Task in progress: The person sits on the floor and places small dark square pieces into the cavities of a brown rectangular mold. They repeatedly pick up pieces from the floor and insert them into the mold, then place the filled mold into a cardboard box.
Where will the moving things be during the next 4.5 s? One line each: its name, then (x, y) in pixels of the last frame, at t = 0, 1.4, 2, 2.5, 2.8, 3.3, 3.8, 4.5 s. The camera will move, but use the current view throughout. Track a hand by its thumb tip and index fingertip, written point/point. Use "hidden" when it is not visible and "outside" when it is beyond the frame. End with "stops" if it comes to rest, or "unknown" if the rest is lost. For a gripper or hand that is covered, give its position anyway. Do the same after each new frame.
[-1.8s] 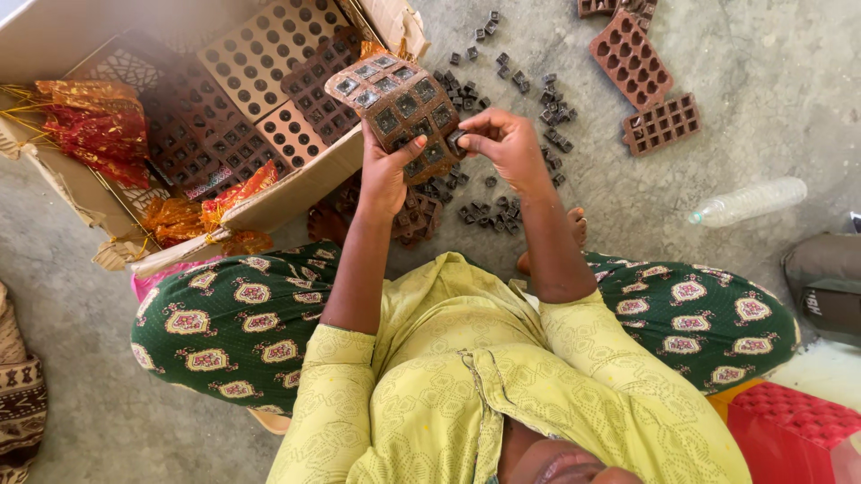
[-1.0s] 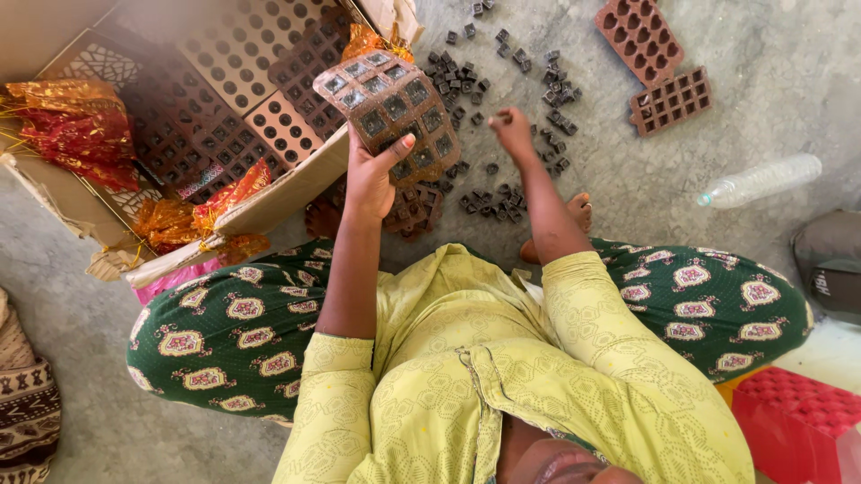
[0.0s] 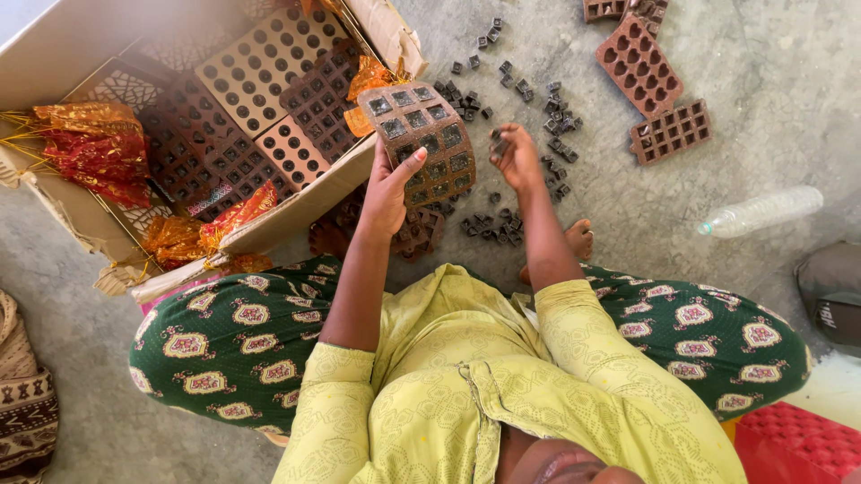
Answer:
brown square-cavity mold: (420, 140) (283, 23) (282, 55) (272, 44) stops
brown square-cavity mold: (603, 9) (603, 9) (603, 9) (603, 9) (603, 9) outside (548, 39) (451, 145)
small dark square pieces: (499, 145) (489, 157) (482, 160) (503, 148) (571, 90) (559, 80) (546, 69) hidden
left hand: (420, 155)/(399, 118) (285, 22)/(286, 24) (314, 36)/(319, 37) outside (489, 38)/(477, 18) (490, 114)/(487, 101) (477, 110)/(475, 112) (455, 157)/(457, 150)
right hand: (501, 132)/(500, 130) (484, 135)/(484, 138) (475, 136)/(478, 139) (501, 124)/(504, 127) (559, 77)/(567, 77) (584, 18)/(602, 19) (538, 66)/(540, 68) (474, 194)/(466, 171)

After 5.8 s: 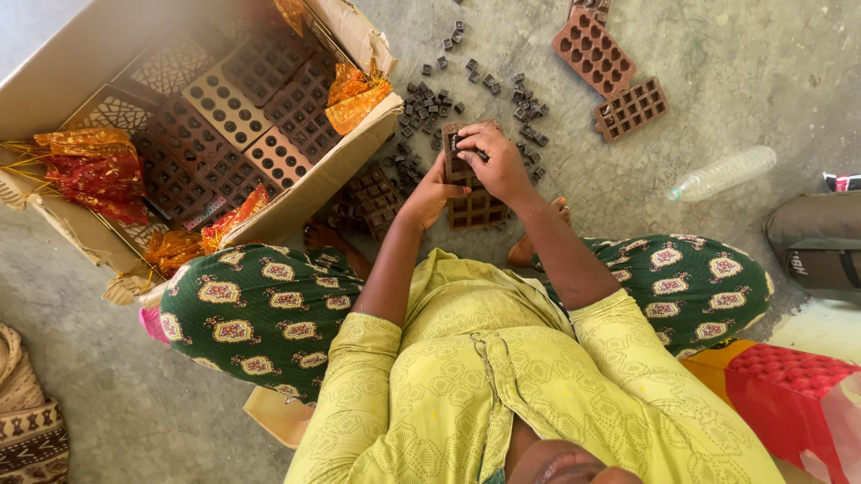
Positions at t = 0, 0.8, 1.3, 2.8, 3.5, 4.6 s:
brown square-cavity mold: (471, 175) (465, 176) (471, 174) (451, 154) (440, 149) (488, 150)
small dark square pieces: (460, 141) (478, 147) (472, 138) (449, 127) (434, 120) (490, 115)
small dark square pieces: hidden hidden hidden (494, 62) (486, 87) (520, 114)
left hand: (466, 192)/(462, 146) (458, 192)/(452, 142) (462, 194)/(461, 142) (444, 174)/(438, 139) (435, 169)/(430, 134) (477, 173)/(479, 124)
right hand: (464, 156)/(464, 147) (475, 159)/(469, 129) (478, 145)/(477, 128) (472, 66)/(508, 50) (484, 78)/(484, 67) (504, 122)/(521, 99)

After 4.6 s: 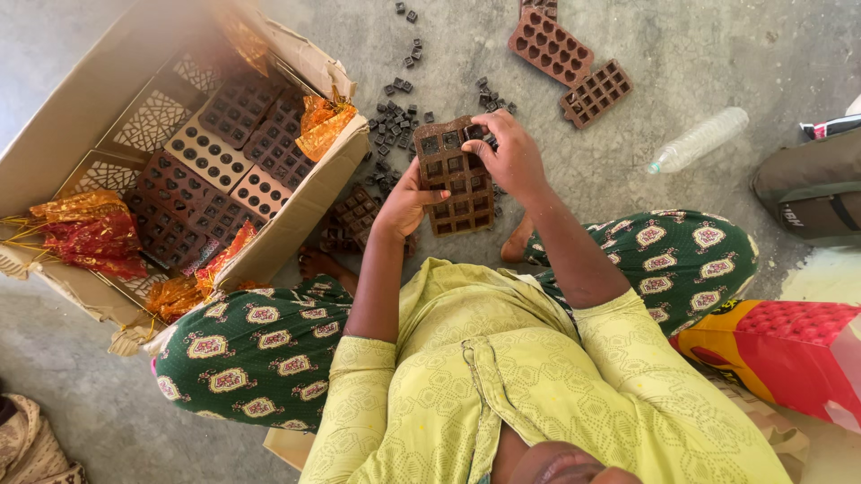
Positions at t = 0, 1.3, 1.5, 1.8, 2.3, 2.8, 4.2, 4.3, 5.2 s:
brown square-cavity mold: (453, 175) (444, 174) (442, 176) (444, 174) (442, 175) (439, 177) (446, 178) (447, 179) (418, 175)
small dark square pieces: (451, 138) (436, 137) (435, 137) (437, 138) (433, 137) (432, 141) (444, 143) (446, 144) (407, 144)
small dark square pieces: (478, 134) (480, 142) (474, 147) (463, 157) (457, 157) (458, 160) (445, 168) (447, 169) (416, 164)
left hand: (449, 197)/(442, 149) (439, 193)/(429, 148) (438, 193)/(427, 147) (438, 193)/(428, 148) (436, 191)/(425, 149) (433, 193)/(423, 151) (440, 198)/(433, 153) (442, 199)/(436, 155) (419, 176)/(402, 155)
right hand: (463, 146)/(475, 120) (473, 156)/(475, 134) (463, 164)/(468, 143) (460, 166)/(460, 151) (461, 170)/(454, 145) (467, 173)/(451, 146) (457, 170)/(446, 160) (455, 172)/(446, 160) (502, 161)/(513, 148)

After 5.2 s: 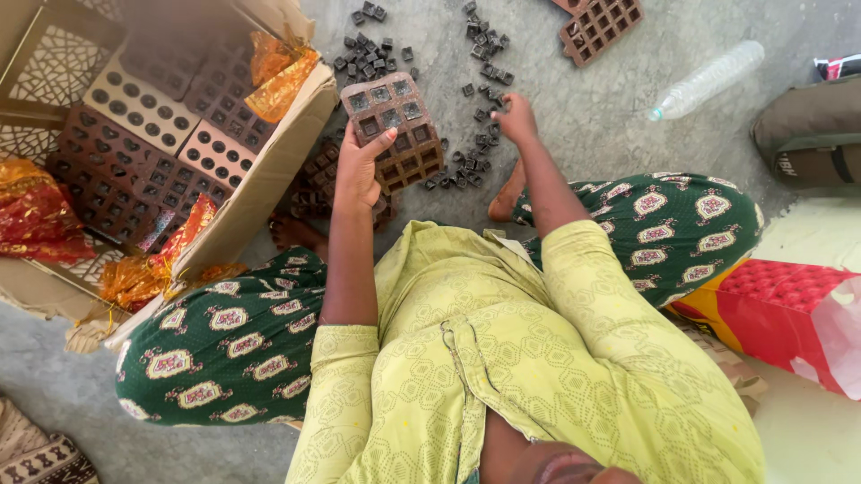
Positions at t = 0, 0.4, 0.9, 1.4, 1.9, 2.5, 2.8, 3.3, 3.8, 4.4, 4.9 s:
brown square-cavity mold: (393, 130) (397, 128) (401, 124) (417, 128) (421, 136) (417, 139) (413, 131) (409, 126) (406, 126) stops
small dark square pieces: (379, 94) (386, 93) (390, 89) (408, 89) (406, 88) (403, 86) (402, 85) (399, 81) (395, 82) (385, 83) (388, 85)
small dark square pieces: (390, 118) (394, 118) (397, 114) (416, 114) hidden hidden hidden hidden (404, 104) (396, 108) (398, 110)
small dark square pieces: hidden hidden (468, 86) (449, 65) (403, 123) (399, 122) (410, 124) (402, 142) hidden hidden hidden
left hand: (394, 132)/(374, 106) (397, 134)/(379, 109) (400, 130)/(382, 102) (418, 140)/(400, 99) (424, 151)/(405, 98) (417, 147)/(404, 101) (367, 105)/(396, 97) (357, 105)/(396, 97) (353, 105)/(387, 92) (397, 134)/(377, 98) (397, 134)/(378, 97)
right hand: (488, 109)/(501, 94) (476, 99)/(478, 74) (466, 77)/(468, 68) (451, 72)/(445, 60) (402, 125)/(402, 112) (398, 126)/(406, 112) (412, 142)/(399, 117) (416, 150)/(395, 131) (406, 157)/(393, 147) (485, 115)/(495, 98) (497, 132)/(483, 117)

